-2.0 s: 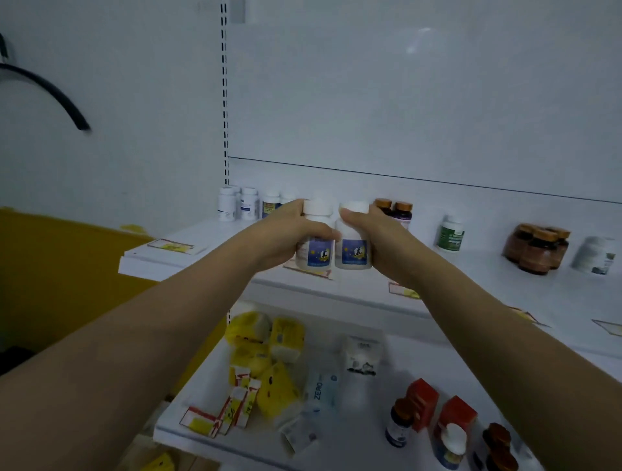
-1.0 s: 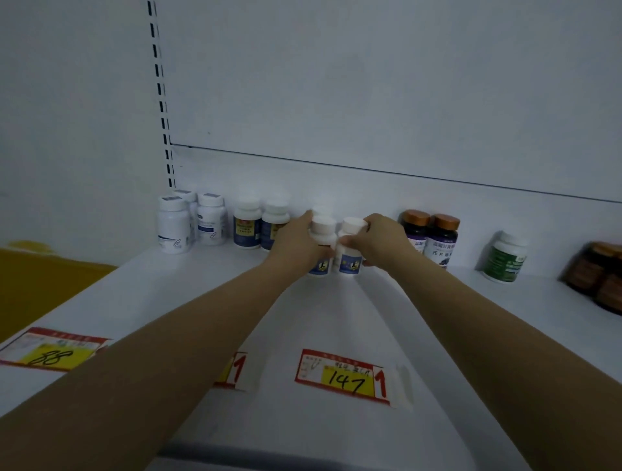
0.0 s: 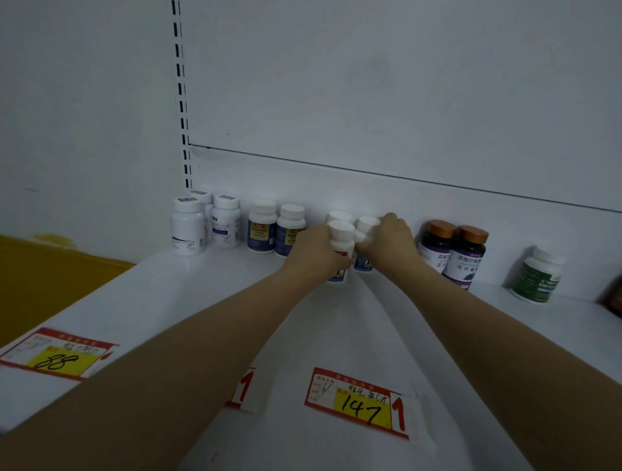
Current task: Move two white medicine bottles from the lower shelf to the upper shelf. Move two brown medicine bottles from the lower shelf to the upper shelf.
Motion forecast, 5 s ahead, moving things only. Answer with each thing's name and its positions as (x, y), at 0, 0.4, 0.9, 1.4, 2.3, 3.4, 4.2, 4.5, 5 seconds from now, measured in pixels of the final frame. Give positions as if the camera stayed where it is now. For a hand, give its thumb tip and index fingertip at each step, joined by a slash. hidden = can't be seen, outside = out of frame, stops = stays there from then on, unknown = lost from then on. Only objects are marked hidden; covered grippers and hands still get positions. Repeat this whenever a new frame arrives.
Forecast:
left hand: (351, 257)/(343, 242) (353, 257)/(344, 245) (362, 285)/(333, 257) (437, 438)/(379, 370) outside outside outside unknown
right hand: (356, 243)/(378, 225) (359, 246)/(377, 230) (388, 261)/(403, 238) outside/(549, 406) outside outside outside unknown

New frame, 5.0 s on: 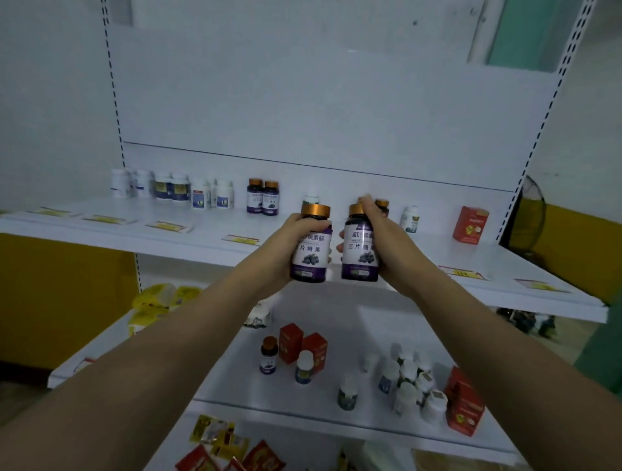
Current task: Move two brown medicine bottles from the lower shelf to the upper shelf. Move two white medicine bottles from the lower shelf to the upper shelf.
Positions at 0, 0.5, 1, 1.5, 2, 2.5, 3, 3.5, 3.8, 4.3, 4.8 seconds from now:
dark bottle with purple label and orange cap: (311, 243) (241, 198) (242, 199) (250, 202) stops
dark bottle with purple label and orange cap: (361, 244) (281, 203) (268, 202) stops
left hand: (328, 224)/(327, 222) (257, 215)/(257, 191) (253, 206)/(251, 193) (258, 207)/(252, 201) (259, 209)/(258, 202) (257, 213)/(254, 202) (249, 211)/(244, 205) (317, 269)/(312, 249) (379, 357)/(371, 326) (363, 380)/(357, 360) (361, 393)/(349, 369)
right hand: (363, 194)/(343, 220) (266, 204)/(266, 189) (258, 204)/(260, 188) (253, 205)/(268, 193) (255, 206)/(269, 203) (256, 212)/(269, 206) (260, 213)/(280, 214) (353, 279)/(368, 269) (430, 362)/(442, 349) (413, 388)/(417, 376) (397, 386)/(408, 378)

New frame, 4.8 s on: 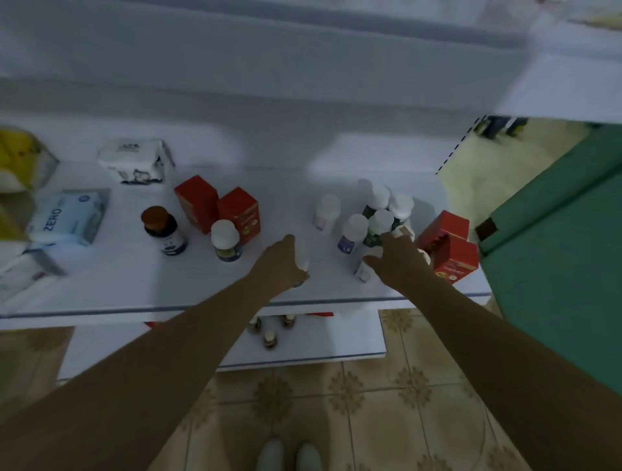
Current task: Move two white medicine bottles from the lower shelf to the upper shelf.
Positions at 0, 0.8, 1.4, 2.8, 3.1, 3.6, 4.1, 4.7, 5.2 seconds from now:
white bottle with green label: (300, 264) (288, 279) hidden hidden hidden hidden hidden hidden hidden
white bottle with blue label: (368, 266) (338, 267) outside hidden hidden outside outside outside outside
left hand: (309, 274)/(293, 238) (310, 258)/(293, 250) unknown
right hand: (363, 255)/(379, 238) (340, 257)/(343, 232) unknown

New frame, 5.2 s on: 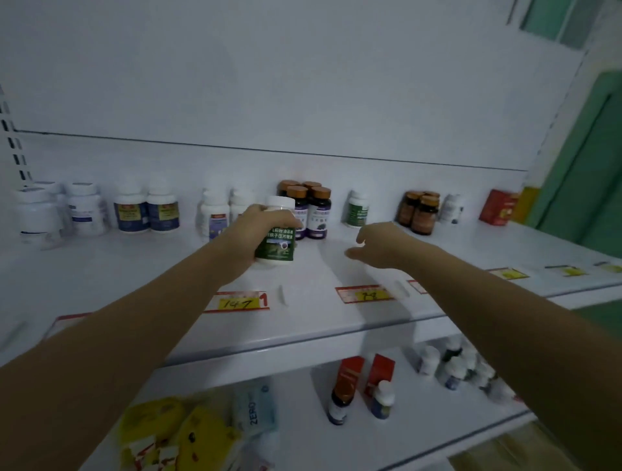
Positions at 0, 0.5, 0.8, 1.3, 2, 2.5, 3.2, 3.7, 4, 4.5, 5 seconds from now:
white bottle with green label: (277, 231) (404, 232) (406, 237) (384, 217) (375, 206) stops
white bottle with gold emblem and teal artwork: hidden (480, 373) (480, 373) (480, 373) (480, 373) (480, 373) (480, 373) (480, 373) (480, 373) (486, 383) (492, 394)
white bottle with gold emblem and teal artwork: hidden (501, 388) (501, 388) (501, 388) (501, 388) (501, 388) (501, 388) (501, 388) (501, 388) (504, 394) (508, 400)
left hand: (305, 224)/(294, 219) (437, 229)/(415, 216) (437, 236)/(409, 221) (401, 218)/(379, 209) (384, 215)/(365, 203) (410, 231)/(403, 231) (596, 324)/(556, 308) (587, 409)/(555, 396) (534, 388)/(517, 379) (496, 363)/(487, 369) (497, 375)/(500, 381)
right hand: (342, 247)/(360, 244) (459, 256)/(463, 253) (465, 247)/(464, 245) (429, 239)/(436, 242) (433, 237)/(443, 240) (473, 246)/(464, 239) outside/(598, 308) outside (570, 389)/(566, 392) (499, 384)/(494, 379) (513, 400)/(499, 383)

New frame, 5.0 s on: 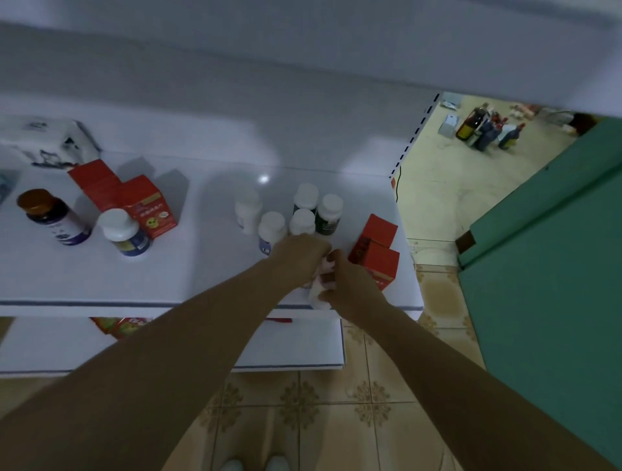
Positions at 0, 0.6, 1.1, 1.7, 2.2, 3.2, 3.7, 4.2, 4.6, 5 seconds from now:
white bottle with gold emblem and teal artwork: (309, 276) (179, 344) hidden hidden hidden outside outside outside outside outside
white bottle with gold emblem and teal artwork: (322, 289) (252, 363) hidden hidden hidden outside outside outside outside outside
left hand: (319, 255)/(324, 264) (174, 358)/(189, 299) unknown
right hand: (321, 291)/(325, 265) (237, 365)/(255, 307) unknown

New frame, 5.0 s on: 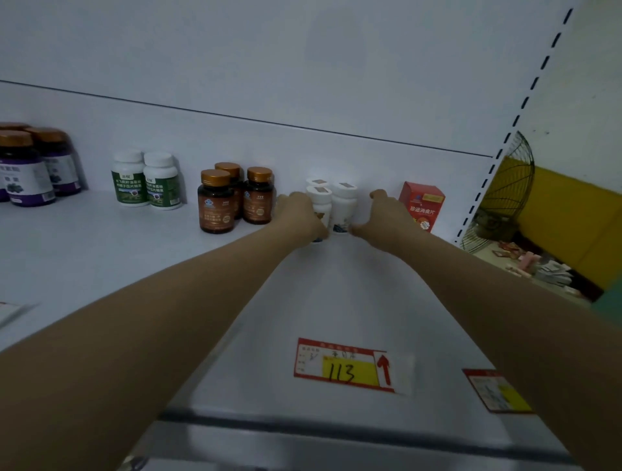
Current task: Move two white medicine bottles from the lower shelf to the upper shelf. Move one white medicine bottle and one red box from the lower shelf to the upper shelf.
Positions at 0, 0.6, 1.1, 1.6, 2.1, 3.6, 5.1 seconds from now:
white bottle with blue label: (267, 456) (267, 456) (267, 456) (267, 456) (271, 455) hidden (432, 243)
red box with yellow cartoon figure: outside outside outside outside outside hidden (510, 268)
left hand: (327, 236)/(310, 214) (310, 288)/(290, 247) outside outside outside/(273, 428) unknown
right hand: (347, 227)/(368, 197) (372, 301)/(383, 275) outside outside outside unknown

